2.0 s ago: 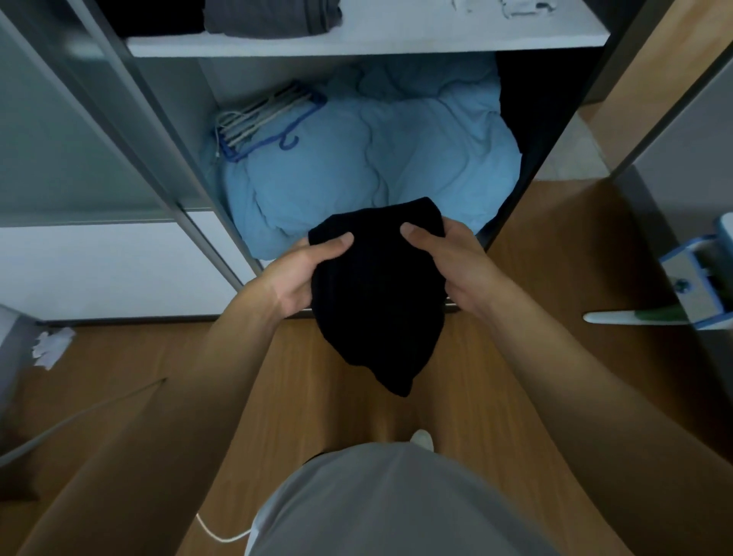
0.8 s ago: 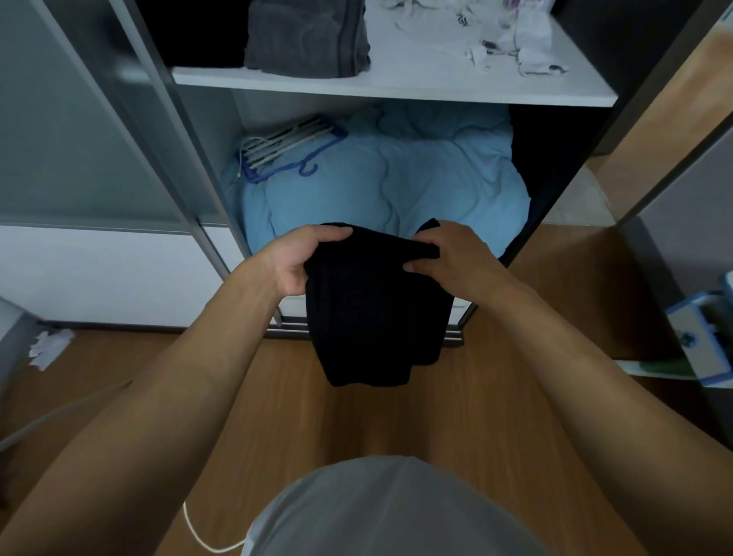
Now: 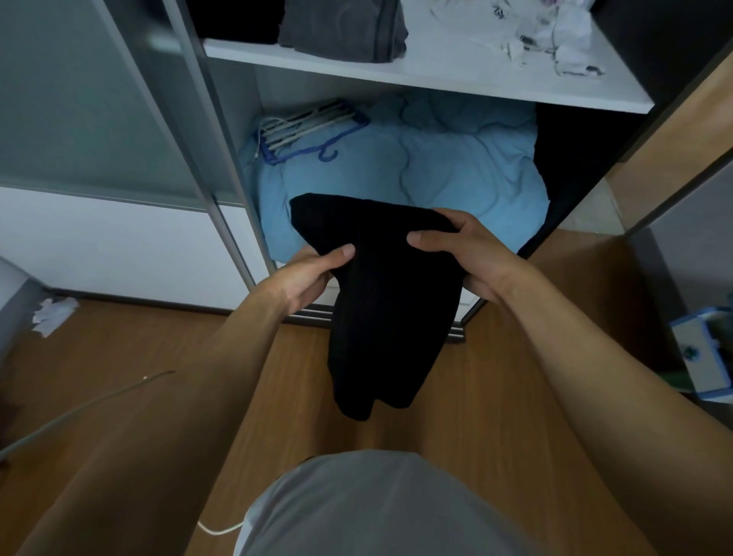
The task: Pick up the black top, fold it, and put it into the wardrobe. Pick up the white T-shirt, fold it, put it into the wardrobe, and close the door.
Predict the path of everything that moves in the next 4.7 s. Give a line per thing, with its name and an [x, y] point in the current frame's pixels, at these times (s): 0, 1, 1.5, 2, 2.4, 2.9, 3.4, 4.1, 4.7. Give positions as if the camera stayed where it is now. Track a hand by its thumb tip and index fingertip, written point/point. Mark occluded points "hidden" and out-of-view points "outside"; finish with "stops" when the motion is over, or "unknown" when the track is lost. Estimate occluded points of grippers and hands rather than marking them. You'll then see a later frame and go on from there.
black top: [389, 292] [367, 300] [339, 283] [294, 217] [316, 53] outside outside [347, 4] outside
white printed T-shirt: [525, 29] [525, 29] [525, 29] [525, 29] [525, 29] [525, 29] [525, 29] [525, 29] outside
left hand: [356, 253]/[355, 238] [324, 284]/[313, 250] [291, 271]/[299, 222] [248, 168]/[264, 137] [257, 27]/outside outside outside outside outside
right hand: [407, 242]/[400, 227] [390, 259]/[391, 256] [381, 241]/[385, 222] [344, 213]/[345, 201] [383, 56]/[374, 28] outside outside outside [523, 17]/[553, 6]

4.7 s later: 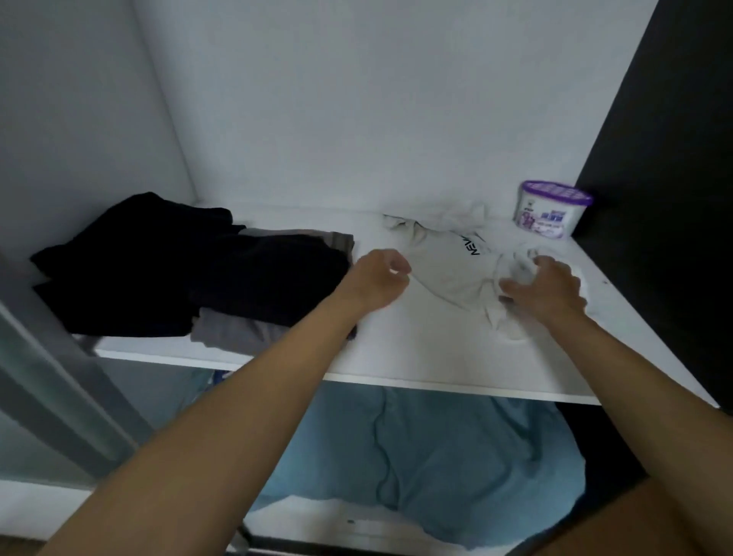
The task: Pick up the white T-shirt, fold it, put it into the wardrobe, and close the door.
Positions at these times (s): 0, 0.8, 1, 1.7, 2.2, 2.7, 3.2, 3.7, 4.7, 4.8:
white printed T-shirt: [481, 264] [482, 360] [465, 393] outside outside outside outside outside outside outside
left hand: [399, 277]/[411, 275] [501, 332]/[488, 327] [505, 416]/[512, 388] outside outside outside outside outside outside outside
right hand: [499, 284]/[533, 266] [531, 406]/[522, 408] [573, 366]/[545, 391] outside outside outside outside outside outside outside

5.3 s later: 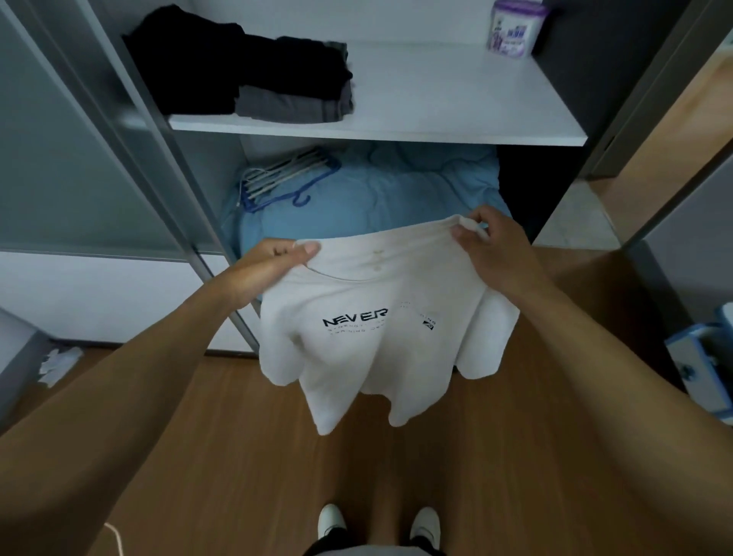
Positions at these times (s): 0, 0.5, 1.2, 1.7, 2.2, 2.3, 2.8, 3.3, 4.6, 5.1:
white printed T-shirt: [380, 319] [388, 321] [395, 344] [403, 336] [401, 363] [407, 366] [434, 374] [439, 361] [412, 372] [398, 401]
left hand: [319, 248]/[315, 270] [354, 243]/[326, 260] [420, 264]/[424, 277] [424, 279]/[427, 283] [435, 288]/[433, 283] [423, 294]/[409, 280] [409, 340]/[416, 339] [420, 345]/[405, 327] [339, 334]/[343, 335] [339, 334]/[343, 333]
right hand: [455, 224]/[464, 233] [472, 244]/[462, 261] [426, 274]/[412, 286] [450, 268]/[457, 254] [449, 289]/[434, 270] [451, 290]/[437, 276] [448, 295]/[446, 293] [443, 274]/[441, 272] [418, 346]/[427, 327] [448, 377]/[455, 384]

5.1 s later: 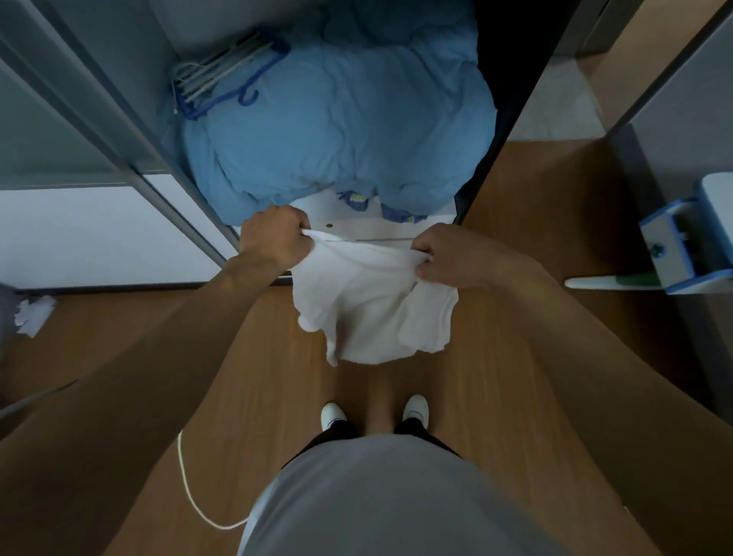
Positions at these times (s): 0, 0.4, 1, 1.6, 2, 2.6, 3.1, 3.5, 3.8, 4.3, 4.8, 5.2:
white printed T-shirt: [372, 298] [360, 276] [403, 305] [399, 291] [392, 290] [379, 296] [401, 310] [380, 307] [401, 287] [385, 283] [376, 307] [395, 300]
left hand: [303, 237]/[308, 236] [293, 231]/[311, 232] [342, 231]/[351, 216] [389, 287]/[390, 286] [374, 252]/[382, 254] [351, 235]/[357, 258] [377, 272]/[382, 274] [378, 256]/[389, 272] [383, 269]/[388, 257] [349, 246]/[342, 221] [344, 252]/[345, 249] [346, 255]/[344, 223]
right hand: [422, 267]/[429, 273] [416, 268]/[403, 271] [369, 266]/[385, 271] [373, 225]/[407, 226] [446, 211]/[447, 232] [437, 264]/[429, 267] [470, 244]/[458, 251] [405, 280]/[410, 270] [419, 258]/[422, 257] [463, 247]/[462, 226] [418, 282]/[428, 286] [411, 264]/[407, 267]

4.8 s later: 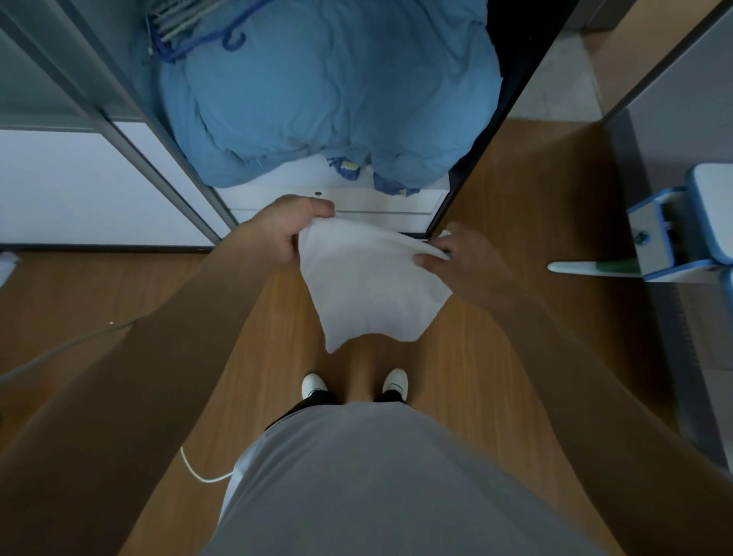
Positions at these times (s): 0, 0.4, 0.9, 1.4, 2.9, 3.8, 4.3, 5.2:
white printed T-shirt: [369, 279] [389, 272] [398, 267] [413, 280] [356, 281] [233, 76] outside outside
left hand: [337, 218]/[338, 215] [340, 222]/[339, 187] [364, 243]/[362, 216] [379, 253]/[392, 241] [297, 250]/[316, 237] [170, 77]/[173, 47] outside outside
right hand: [414, 255]/[423, 260] [410, 235]/[405, 238] [411, 224]/[410, 233] [442, 212]/[416, 220] [404, 245]/[417, 219] [335, 61]/[310, 34] outside outside

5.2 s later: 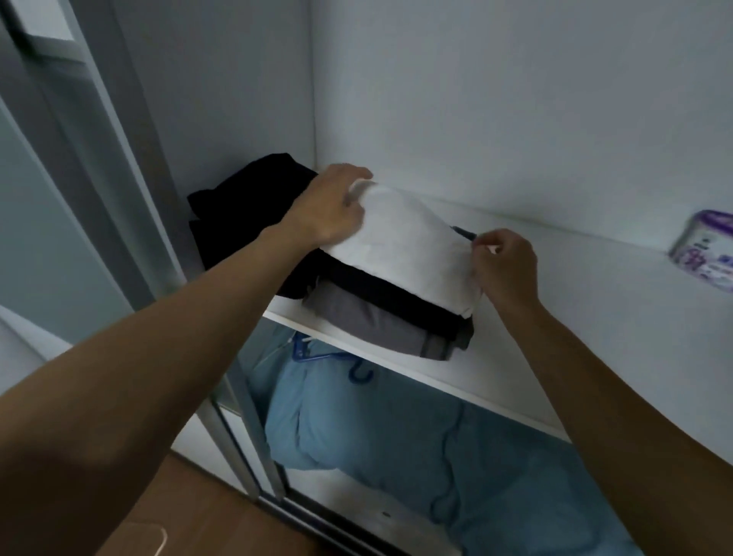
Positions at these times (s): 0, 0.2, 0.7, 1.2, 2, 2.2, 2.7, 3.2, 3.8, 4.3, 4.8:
black top: [389, 297] [389, 297] [389, 297] [345, 265] [394, 202] [395, 203] [406, 214] [406, 214] [406, 214] hidden hidden
white printed T-shirt: [403, 244] [387, 241] [363, 237] [395, 239] [436, 185] [436, 185] [424, 183] [424, 183] [424, 183] hidden hidden
bulky black clothes pile: [252, 212] [252, 212] [252, 212] [278, 212] [322, 179] [321, 179] [297, 179] [297, 179] [297, 179] hidden hidden
folded gray garment: [378, 326] [378, 326] [378, 326] [360, 302] [400, 230] [401, 232] [406, 239] [406, 239] [406, 239] hidden hidden
frosted glass sliding wardrobe door: [126, 218] [126, 218] [126, 218] [126, 218] [126, 218] [126, 218] [126, 218] [132, 231] [161, 259] [255, 299] [373, 355]
left hand: [358, 205]/[364, 178] [366, 224]/[371, 211] [322, 215]/[328, 206] [310, 236]/[307, 212] [352, 197]/[347, 178] [351, 201]/[346, 181] [295, 251]/[315, 228] [179, 298]/[181, 294] [225, 325]/[234, 321] [399, 412]/[424, 391] [526, 385]/[610, 352]
right hand: [481, 252]/[469, 246] [411, 230]/[413, 222] [395, 247]/[407, 216] [370, 235]/[380, 224] [411, 183]/[419, 177] [413, 186]/[418, 178] [375, 228]/[364, 226] [136, 212]/[144, 203] [222, 240]/[242, 235] [444, 312]/[447, 294] outside

